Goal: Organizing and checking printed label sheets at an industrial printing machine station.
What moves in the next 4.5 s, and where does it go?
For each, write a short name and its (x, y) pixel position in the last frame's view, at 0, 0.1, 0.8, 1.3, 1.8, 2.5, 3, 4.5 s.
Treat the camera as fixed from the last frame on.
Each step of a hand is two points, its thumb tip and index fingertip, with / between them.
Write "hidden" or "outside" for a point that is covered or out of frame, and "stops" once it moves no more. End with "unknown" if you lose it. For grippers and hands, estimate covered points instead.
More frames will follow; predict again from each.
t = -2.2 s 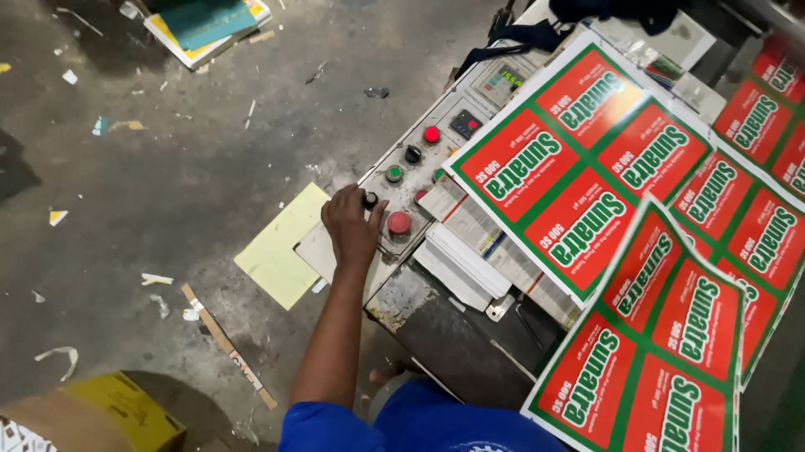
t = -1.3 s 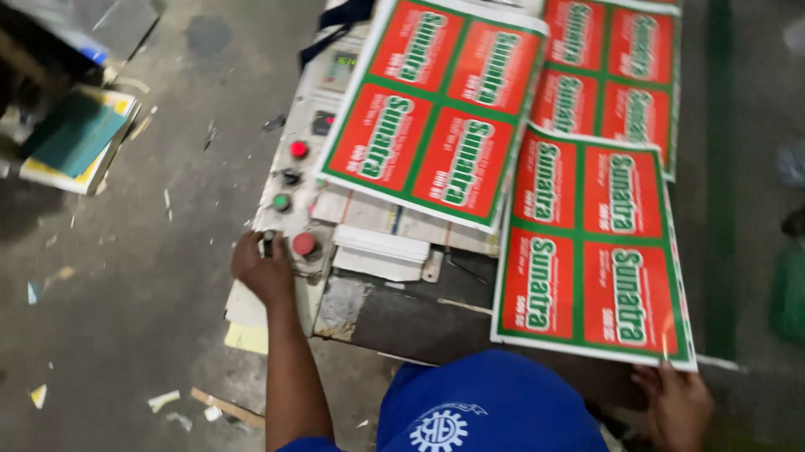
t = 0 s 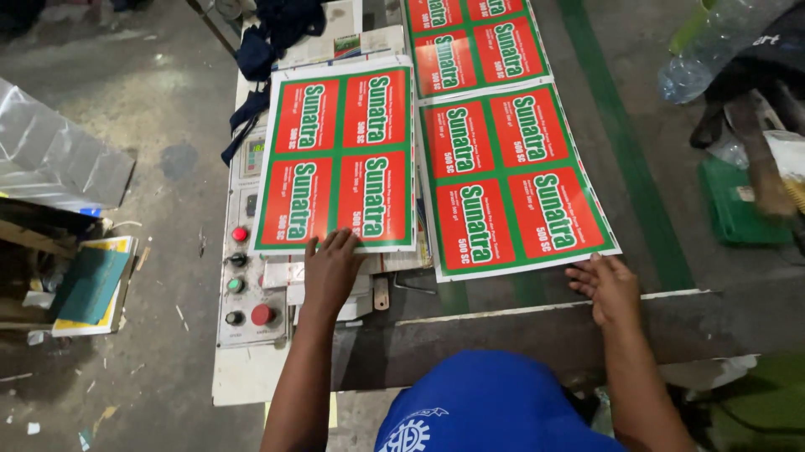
red and green label sheet: (513, 178) (515, 153) stops
red and green label sheet: (337, 157) (337, 157) (345, 165) (363, 196) (446, 205) (528, 210) (515, 186) (487, 83)
red and green label sheet: hidden hidden hidden (334, 151) (334, 151) (334, 151) (345, 156) (414, 200)
left hand: (364, 257)/(353, 237) (359, 256)/(353, 241) (360, 260)/(359, 245) (435, 271)/(441, 252) (473, 297)/(475, 269) (368, 253)/(365, 237) (362, 239)/(360, 232) (476, 290)/(473, 269)
right hand: (597, 256)/(589, 255) (594, 260)/(586, 256) (548, 283)/(541, 271) (478, 285)/(470, 261) (534, 282)/(527, 279) (610, 299)/(605, 292) (581, 265)/(576, 260) (501, 274)/(494, 272)

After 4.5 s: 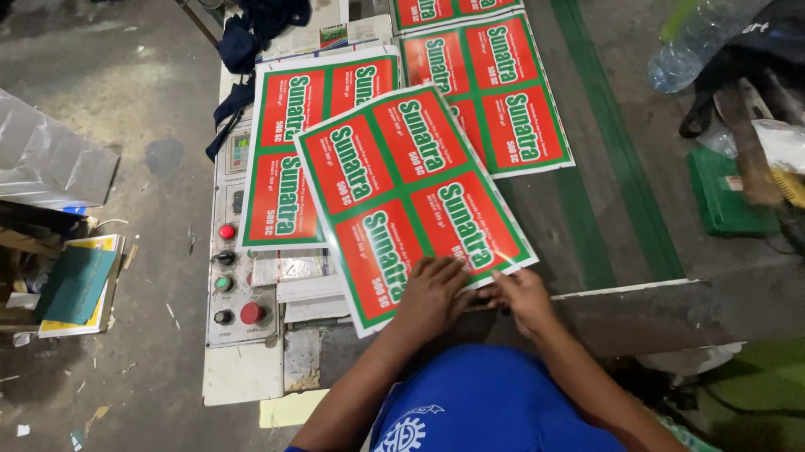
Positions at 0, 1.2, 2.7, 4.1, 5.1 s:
red and green label sheet: (405, 201) (513, 213) (498, 120) (498, 120) hidden
red and green label sheet: (302, 126) (324, 158) (391, 208) (517, 219) (484, 153)
red and green label sheet: hidden hidden (295, 122) (327, 160) (330, 173)
left hand: (468, 291)/(465, 270) (352, 239)/(351, 232) (470, 291)/(466, 272) (346, 238)/(343, 230) (372, 254)/(369, 244)
right hand: (494, 275)/(487, 272) (595, 298)/(589, 292) (480, 284)/(471, 279) (608, 309)/(602, 302) (565, 280)/(559, 269)

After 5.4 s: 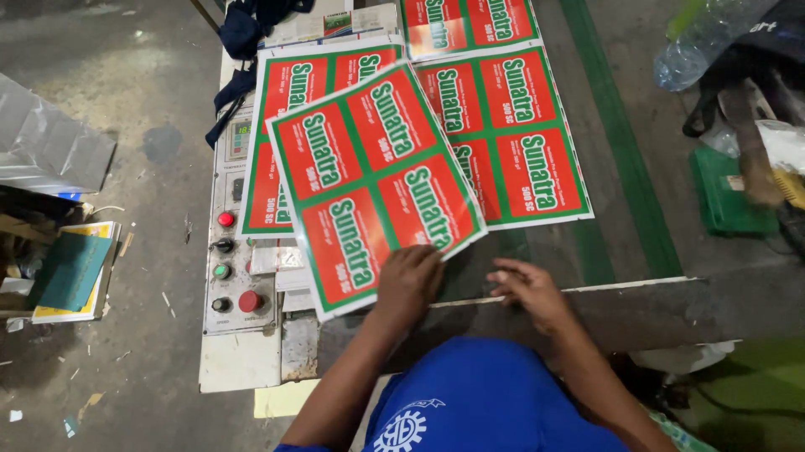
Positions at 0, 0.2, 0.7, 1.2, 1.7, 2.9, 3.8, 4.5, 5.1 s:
red and green label sheet: (371, 186) (392, 198) (426, 197) (488, 201) (522, 209) (470, 80) stops
red and green label sheet: (302, 94) (302, 94) (302, 94) (302, 94) (339, 144) (328, 164) (423, 200) (519, 216) (513, 211)
left hand: (440, 267)/(438, 255) (464, 280)/(461, 267) (440, 269)/(438, 252) (374, 247)/(360, 223) (359, 243)/(360, 232) (383, 250)/(381, 238) (445, 272)/(440, 257) (370, 253)/(361, 231) (352, 229)/(348, 222)
right hand: (505, 273)/(498, 261) (484, 275)/(475, 268) (525, 276)/(518, 271) (586, 292)/(581, 283) (616, 307)/(613, 299) (567, 271)/(561, 261) (535, 275)/(529, 270) (617, 302)/(613, 296) (610, 302)/(606, 296)

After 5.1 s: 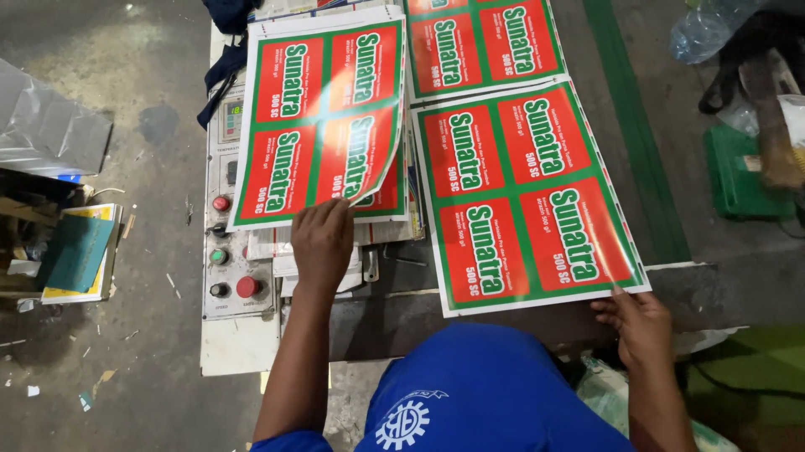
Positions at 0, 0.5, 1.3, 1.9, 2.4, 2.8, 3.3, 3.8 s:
red and green label sheet: (522, 195) (503, 162) (474, 37) stops
red and green label sheet: (322, 126) (302, 148) (376, 199) (441, 195) (516, 199) (526, 201) (517, 186) (433, 5)
red and green label sheet: hidden (266, 76) (266, 76) (266, 76) (266, 76) (308, 126) (307, 141) (282, 149)
left hand: (351, 210)/(347, 203) (365, 217)/(361, 212) (478, 269)/(474, 253) (414, 229)/(409, 216) (373, 229)/(357, 205) (351, 210)/(348, 204) (371, 216)/(367, 210) (375, 224)/(372, 213)
right hand: (616, 288)/(612, 282) (594, 244)/(588, 244) (498, 259)/(488, 252) (555, 265)/(549, 259) (614, 281)/(610, 274) (624, 292)/(620, 283) (603, 276)/(600, 268) (591, 254)/(586, 246)

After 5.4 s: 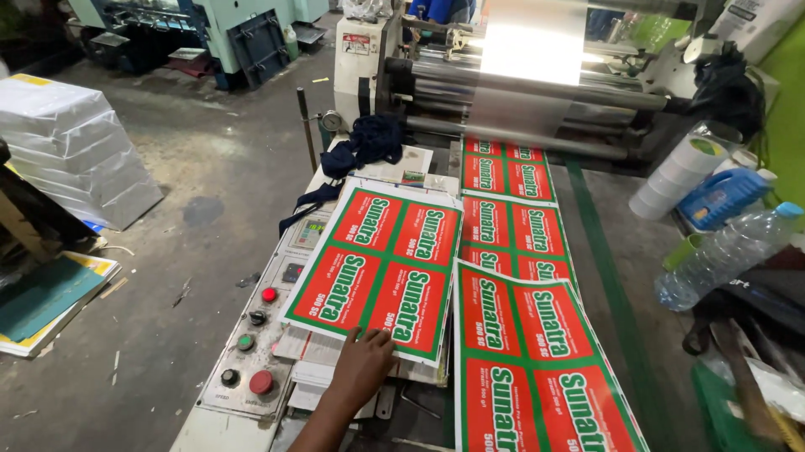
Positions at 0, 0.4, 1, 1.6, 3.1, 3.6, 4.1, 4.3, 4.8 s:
red and green label sheet: hidden hidden (538, 374) (543, 347) (513, 237) stops
red and green label sheet: (381, 264) (382, 265) (385, 277) (400, 294) hidden hidden hidden (531, 383) (532, 343)
red and green label sheet: hidden hidden hidden (422, 222) (422, 222) (374, 273) (365, 283) (365, 302) (380, 303)
left hand: (395, 360)/(390, 345) (394, 344)/(391, 340) (396, 349)/(392, 347) (389, 361)/(386, 355) (406, 359)/(395, 330) (392, 360)/(392, 355) (399, 358)/(398, 348) (400, 370)/(400, 362) (404, 378)/(403, 368)

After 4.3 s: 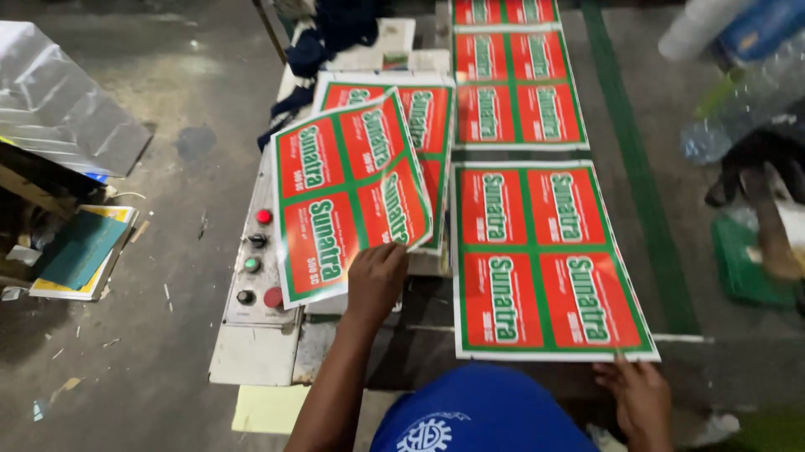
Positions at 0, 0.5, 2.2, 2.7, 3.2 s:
red and green label sheet: (541, 254) (545, 213) (483, 92) stops
red and green label sheet: (350, 195) (368, 193) hidden hidden (531, 246)
red and green label sheet: (421, 126) (421, 126) (421, 126) (338, 157) (352, 166)
left hand: (404, 258)/(403, 251) (410, 265)/(407, 256) (404, 258)/(393, 223) (389, 233)/(391, 224) (394, 244)/(390, 243)
right hand: (619, 355)/(616, 347) (597, 299)/(592, 296) unknown

